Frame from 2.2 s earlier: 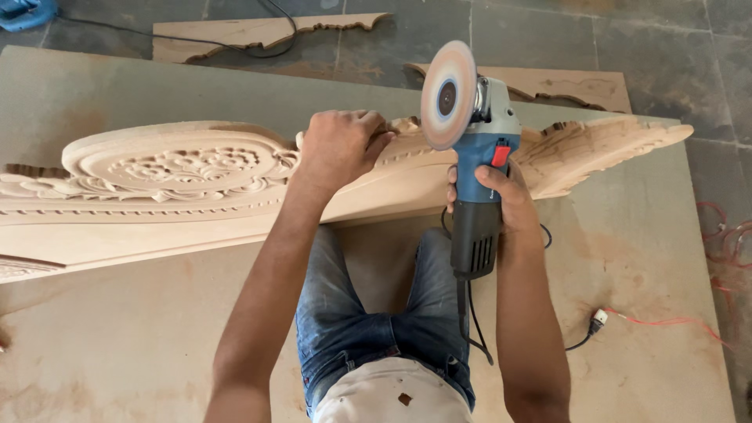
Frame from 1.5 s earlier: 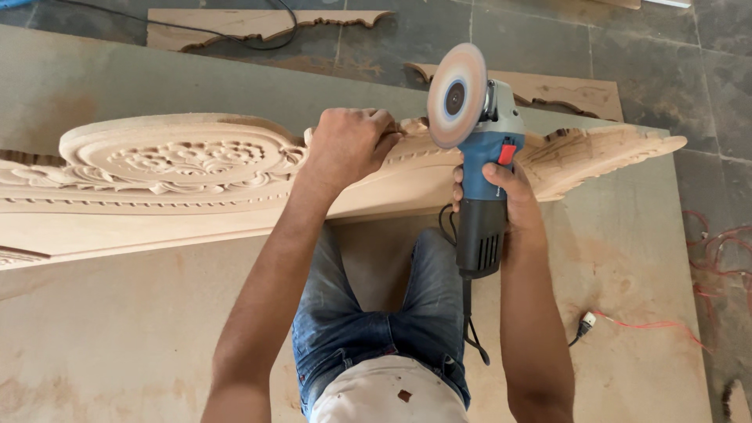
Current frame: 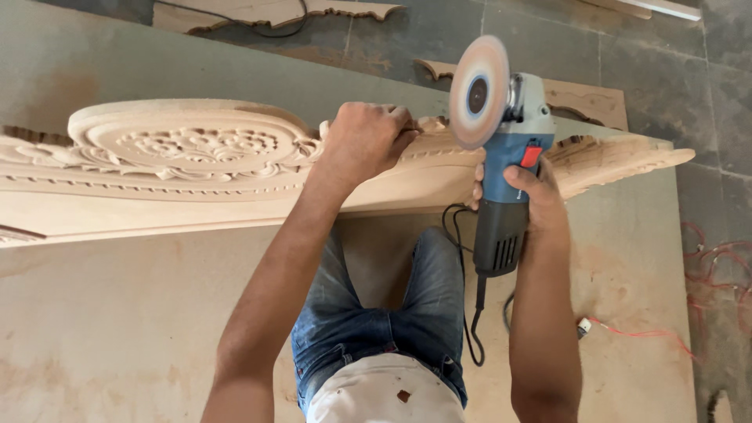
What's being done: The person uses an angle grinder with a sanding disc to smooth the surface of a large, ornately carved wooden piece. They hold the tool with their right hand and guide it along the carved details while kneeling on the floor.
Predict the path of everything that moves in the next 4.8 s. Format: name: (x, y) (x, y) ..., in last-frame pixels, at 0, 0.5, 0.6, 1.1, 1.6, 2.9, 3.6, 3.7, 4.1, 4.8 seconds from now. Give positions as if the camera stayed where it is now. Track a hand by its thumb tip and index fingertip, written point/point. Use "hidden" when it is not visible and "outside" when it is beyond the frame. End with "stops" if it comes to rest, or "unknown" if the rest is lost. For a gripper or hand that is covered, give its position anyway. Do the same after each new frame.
blue and grey angle grinder with sanding disc: (509, 157) (504, 161) (503, 161) (545, 153) (579, 146) (550, 85) (543, 83) (554, 75) (561, 72) (550, 76)
right hand: (508, 171)/(491, 147) (502, 175)/(486, 154) (500, 175)/(486, 155) (576, 163)/(526, 138) (612, 153)/(563, 141) (582, 132)/(599, 64) (586, 134)/(594, 66) (596, 126)/(603, 57) (599, 123)/(609, 53) (598, 124)/(604, 56)

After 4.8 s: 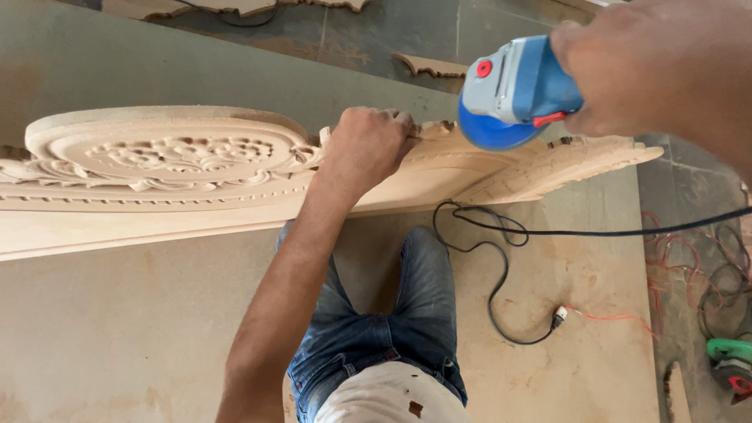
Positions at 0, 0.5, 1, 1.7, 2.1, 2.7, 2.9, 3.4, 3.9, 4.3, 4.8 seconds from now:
blue and grey angle grinder with sanding disc: (548, 80) (659, 77) (580, 172) (623, 86) (568, 77) (546, 79) (543, 81) (592, 64) (549, 76) (546, 87) (578, 68)
right hand: (593, 128)/(599, 62) (618, 125)/(635, 55) (587, 170)/(570, 164) (586, 136)/(605, 66) (588, 129)/(609, 63) (587, 122)/(585, 63) (583, 126)/(587, 62) (616, 115)/(621, 60) (600, 114)/(597, 59) (578, 133)/(590, 67) (598, 119)/(606, 50)

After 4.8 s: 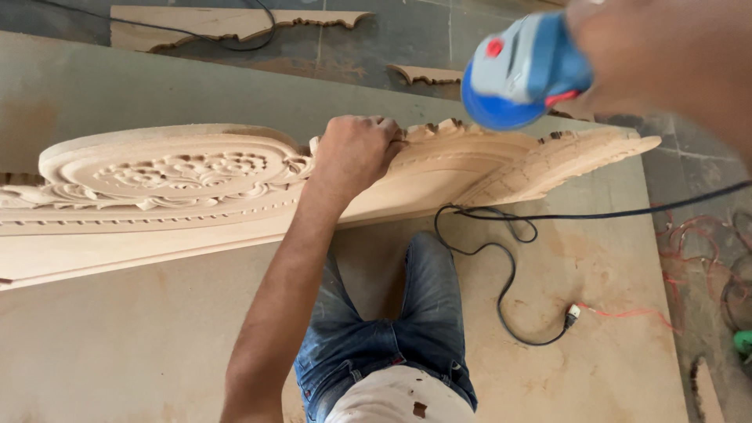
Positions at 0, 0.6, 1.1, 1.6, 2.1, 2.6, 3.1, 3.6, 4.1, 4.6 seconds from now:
blue and grey angle grinder with sanding disc: (557, 61) (559, 166) (524, 163) (491, 165) (488, 162) (491, 160) (504, 160) (566, 105) (528, 104) (537, 103)
left hand: (404, 145)/(391, 138) (397, 146)/(382, 136) (388, 146)/(374, 136) (390, 142)/(378, 136) (395, 142)/(382, 135) (395, 142)/(383, 137) (396, 142)/(381, 136) stops
right hand: (581, 110)/(583, 41) (582, 177)/(538, 158) (565, 169)/(497, 160) (493, 182)/(467, 159) (490, 176)/(462, 158) (487, 178)/(469, 156) (501, 176)/(481, 152) (559, 152)/(596, 100) (533, 145)/(564, 96) (542, 146)/(573, 94)

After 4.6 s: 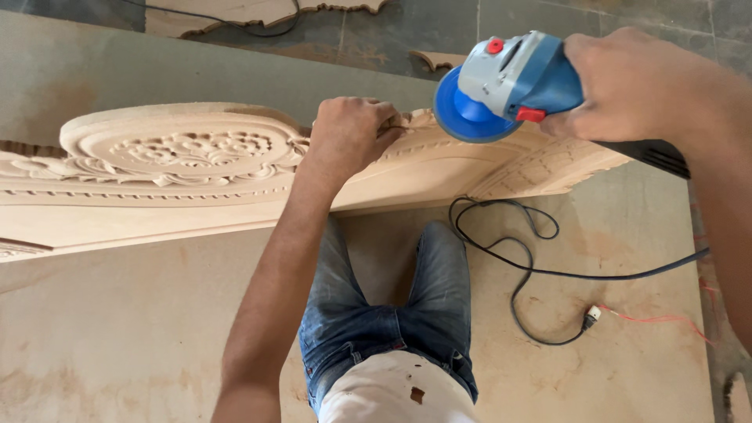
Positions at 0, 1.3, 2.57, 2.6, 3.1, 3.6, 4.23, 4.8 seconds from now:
blue and grey angle grinder with sanding disc: (550, 85) (540, 137) (503, 154) (503, 154) (504, 149) (494, 143) (526, 134) (590, 111)
right hand: (553, 130)/(590, 75) (588, 131)/(512, 129) (510, 169)/(483, 147) (510, 169)/(482, 147) (510, 162)/(480, 142) (482, 165)/(488, 138) (535, 149)/(508, 120) (567, 125)/(574, 101)

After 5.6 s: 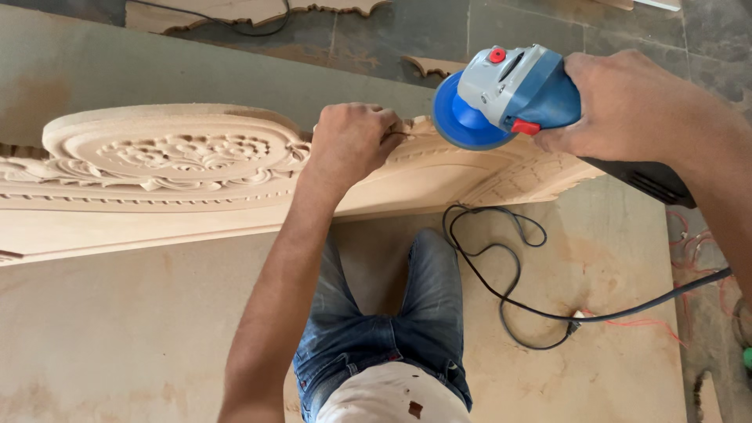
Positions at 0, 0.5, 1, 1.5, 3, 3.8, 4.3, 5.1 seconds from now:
blue and grey angle grinder with sanding disc: (548, 99) (556, 98) (549, 94) (561, 99) (555, 175) (520, 157) (520, 155) (524, 148)
right hand: (546, 144)/(583, 96) (554, 144)/(592, 95) (548, 141)/(580, 88) (556, 146)/(592, 96) (595, 181)/(530, 170) (521, 174)/(497, 149) (517, 172)/(497, 146) (522, 164)/(504, 137)

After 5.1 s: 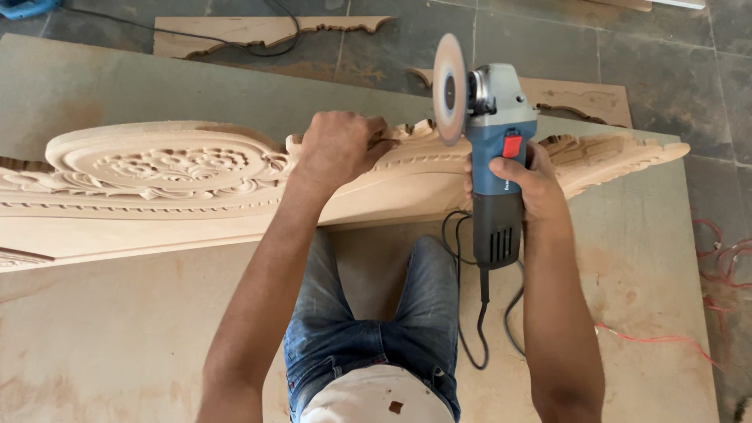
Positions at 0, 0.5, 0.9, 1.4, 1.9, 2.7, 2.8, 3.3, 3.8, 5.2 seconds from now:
blue and grey angle grinder with sanding disc: (497, 149) (496, 147) (479, 143) (514, 132) (512, 155) (491, 155) (492, 154) (486, 148) (494, 139) (519, 130)
left hand: (393, 144)/(376, 136) (394, 144)/(377, 136) (396, 143)/(382, 132) (399, 141)/(384, 134) (409, 141)/(406, 130) (395, 146)/(382, 141) (396, 146)/(382, 142) (399, 145)/(386, 142) (400, 145)/(386, 140) (407, 146)/(391, 143)
right hand: (492, 165)/(480, 140) (490, 165)/(478, 143) (463, 167)/(474, 137) (502, 149)/(494, 116) (550, 152)/(492, 142) (486, 174)/(473, 148) (487, 173)/(474, 148) (474, 170)/(469, 145) (485, 164)/(479, 137) (516, 147)/(504, 114)

